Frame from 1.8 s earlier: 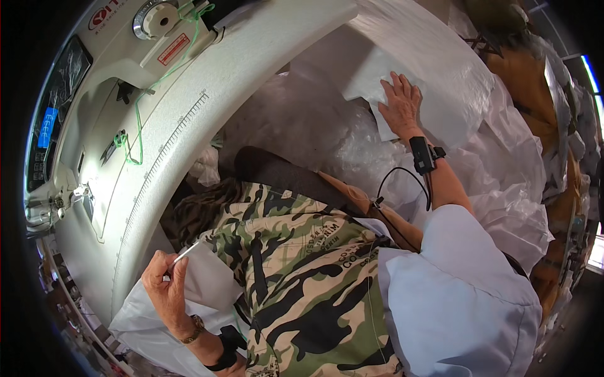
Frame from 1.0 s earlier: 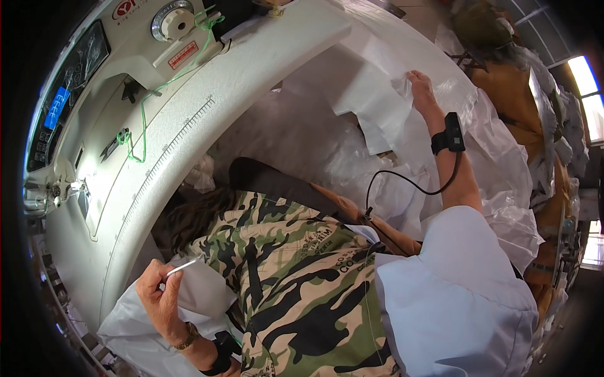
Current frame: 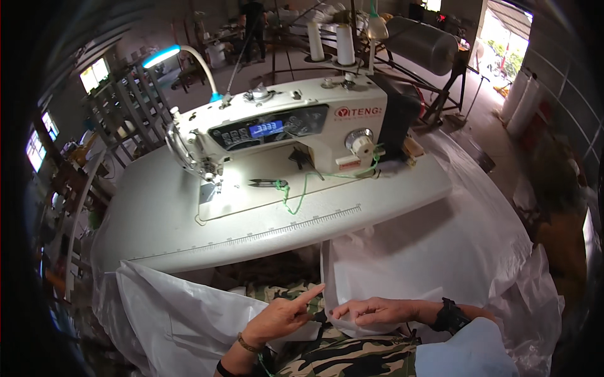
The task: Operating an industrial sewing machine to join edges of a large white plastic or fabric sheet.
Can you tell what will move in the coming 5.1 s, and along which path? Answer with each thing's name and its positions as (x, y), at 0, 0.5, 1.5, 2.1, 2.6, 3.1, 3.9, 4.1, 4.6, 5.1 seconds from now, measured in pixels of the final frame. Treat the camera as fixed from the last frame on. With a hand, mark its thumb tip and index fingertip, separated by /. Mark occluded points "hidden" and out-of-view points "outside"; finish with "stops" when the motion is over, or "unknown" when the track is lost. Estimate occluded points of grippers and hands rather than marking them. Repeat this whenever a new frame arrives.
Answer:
large white woven plastic sheet: (184, 316) (184, 316) (184, 316) (184, 316) (184, 316) (184, 316) (182, 346) (173, 358) (243, 311) (236, 290)
white woven plastic panel: (415, 259) (416, 251) (305, 298) (215, 293) (211, 272) (226, 280) (211, 272) (200, 269) (155, 283) (244, 209)
left hand: (310, 320)/(321, 284) (306, 318)/(324, 289) (248, 326)/(234, 307) (136, 282)/(130, 270) (138, 262)/(137, 255) (138, 278)/(139, 280) (123, 327)/(118, 326) unknown
right hand: (357, 323)/(359, 328) (349, 304)/(339, 310) (325, 287)/(307, 287) (273, 299)/(257, 296) (269, 315)/(266, 309) (286, 225)/(298, 217) (239, 261)/(229, 228) (224, 266)/(215, 232) (219, 258)/(214, 237) (260, 221)/(262, 194)

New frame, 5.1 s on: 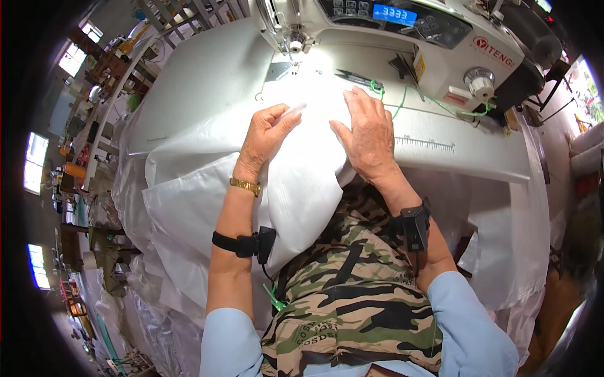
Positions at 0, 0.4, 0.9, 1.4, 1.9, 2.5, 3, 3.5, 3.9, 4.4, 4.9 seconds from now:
large white woven plastic sheet: (283, 198) (277, 189) (283, 228) (283, 236) (287, 235) (256, 233) (275, 249) (340, 320) outside (404, 364) (443, 355)
white woven plastic panel: (321, 104) (329, 102) (206, 154) (186, 172) (186, 170) (275, 133) (148, 174) hidden hidden hidden hidden
left hand: (299, 116)/(295, 126) (304, 121)/(304, 127) (335, 158)/(327, 158) (317, 153)/(310, 149) (313, 161)/(304, 157) (230, 164)/(209, 167) (248, 189)/(226, 183) (280, 212)/(253, 150) (284, 220)/(260, 216) (149, 91)/(153, 97) unknown
right hand: (336, 123)/(350, 93) (340, 113)/(347, 92) (325, 127)/(321, 129) (330, 158)/(324, 150) (344, 153)/(336, 152) (379, 175)/(375, 176) (411, 157)/(401, 152) (338, 190)/(346, 183) (298, 236)/(297, 227) (292, 192)/(294, 153) (309, 188)/(326, 180)

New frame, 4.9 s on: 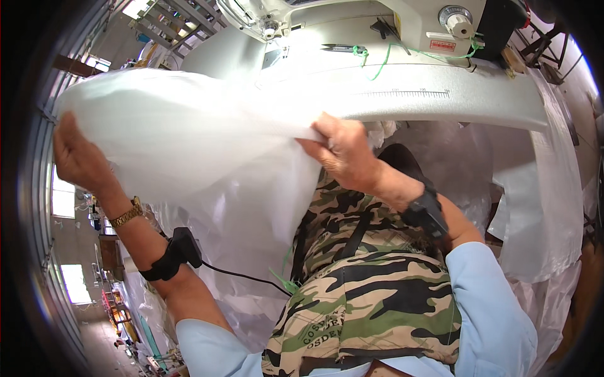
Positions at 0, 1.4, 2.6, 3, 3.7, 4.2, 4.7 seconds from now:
large white woven plastic sheet: (212, 160) (246, 148) (253, 147) (267, 142) (235, 169) (249, 186) (251, 182)
white woven plastic panel: hidden hidden (351, 116) (349, 120) (300, 121) (342, 124) (340, 107)
left hand: (72, 114)/(78, 110) (138, 50)/(146, 64) (140, 45)/(152, 54) (140, 46)/(154, 55) (146, 46)/(161, 56) (152, 49)/(166, 61) (154, 56)/(171, 75)
right hand: (300, 143)/(315, 135) (319, 114)/(309, 113) (347, 187)/(347, 183) (367, 186)/(358, 151) (321, 260)/(283, 225) (246, 131)/(239, 110) (233, 96)/(238, 95)

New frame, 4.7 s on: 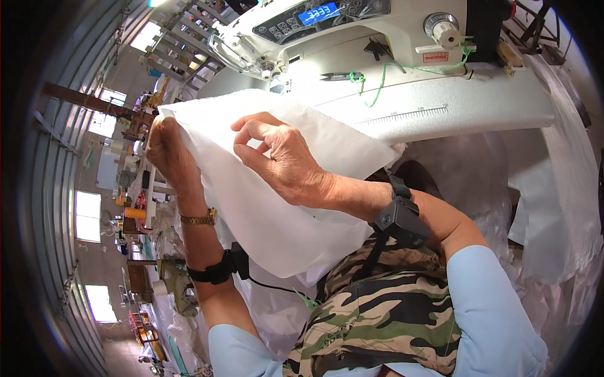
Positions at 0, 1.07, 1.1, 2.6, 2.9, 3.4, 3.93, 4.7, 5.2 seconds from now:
large white woven plastic sheet: (264, 221) (244, 205) (243, 207) (261, 191) (270, 191) (279, 204) (304, 205) (295, 213) (303, 225)
white woven plastic panel: (340, 141) (353, 159) (351, 160) hidden hidden hidden hidden hidden hidden
left hand: (163, 115)/(182, 129) (166, 125)/(183, 137) (164, 126)/(181, 137) (157, 119)/(176, 128) (168, 116)/(183, 129) (213, 110)/(213, 131) (263, 116)/(260, 131) (283, 116)/(289, 122) (301, 104)/(305, 123)
right hand: (237, 149)/(242, 145) (247, 143)/(252, 149) (247, 146)/(254, 150) (330, 155)/(340, 151) (342, 143)/(350, 135) (301, 172)/(326, 175) (276, 130)/(319, 142) (300, 117)/(313, 131) (323, 123)/(311, 95)

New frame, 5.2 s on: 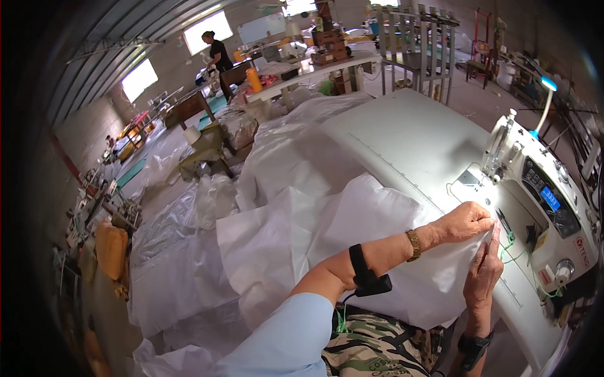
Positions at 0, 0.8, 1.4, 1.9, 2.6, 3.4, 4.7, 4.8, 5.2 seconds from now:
large white woven plastic sheet: (396, 273) (408, 258) (431, 266) (438, 254) (420, 263) (421, 265) (418, 252) stops
left hand: (492, 222)/(477, 230) (494, 201)/(485, 203) (500, 210)/(493, 209) (488, 195)/(483, 202) (473, 201)/(465, 204) (473, 215)/(470, 204) (466, 216)/(467, 199) (466, 215)/(468, 197) (466, 208)/(465, 197)
right hand: (485, 244)/(497, 223) (468, 257)/(467, 248) (486, 232)/(472, 237) (484, 213)/(477, 227) (470, 224)/(473, 224) (470, 212)/(471, 210) (466, 201)/(469, 199) (467, 201)/(470, 200) (472, 200)/(474, 201)

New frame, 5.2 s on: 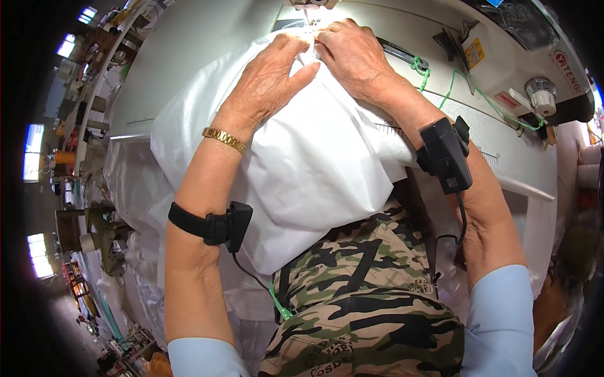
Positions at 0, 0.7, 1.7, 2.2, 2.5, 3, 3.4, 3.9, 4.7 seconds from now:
large white woven plastic sheet: (297, 165) (299, 165) (294, 158) (283, 171) (262, 177) (270, 154) (234, 173) (287, 200) (280, 196)
white woven plastic panel: hidden hidden hidden hidden hidden hidden (350, 130) (406, 179) (407, 212)
left hand: (315, 66)/(304, 51) (319, 54)/(307, 41) (290, 62)/(296, 52) (306, 89)/(291, 57) (275, 249)/(242, 225) (204, 272)/(204, 262) (190, 285)/(189, 282) (247, 286)/(244, 272) (312, 304)/(313, 287)
right hand: (319, 47)/(324, 46) (332, 6)/(329, 7) (324, 11)/(323, 7) (314, 30)/(319, 25) (410, 174)/(408, 167) (371, 139)/(374, 121) (382, 141)/(381, 125) (429, 215)/(429, 215) (363, 223)/(341, 226)

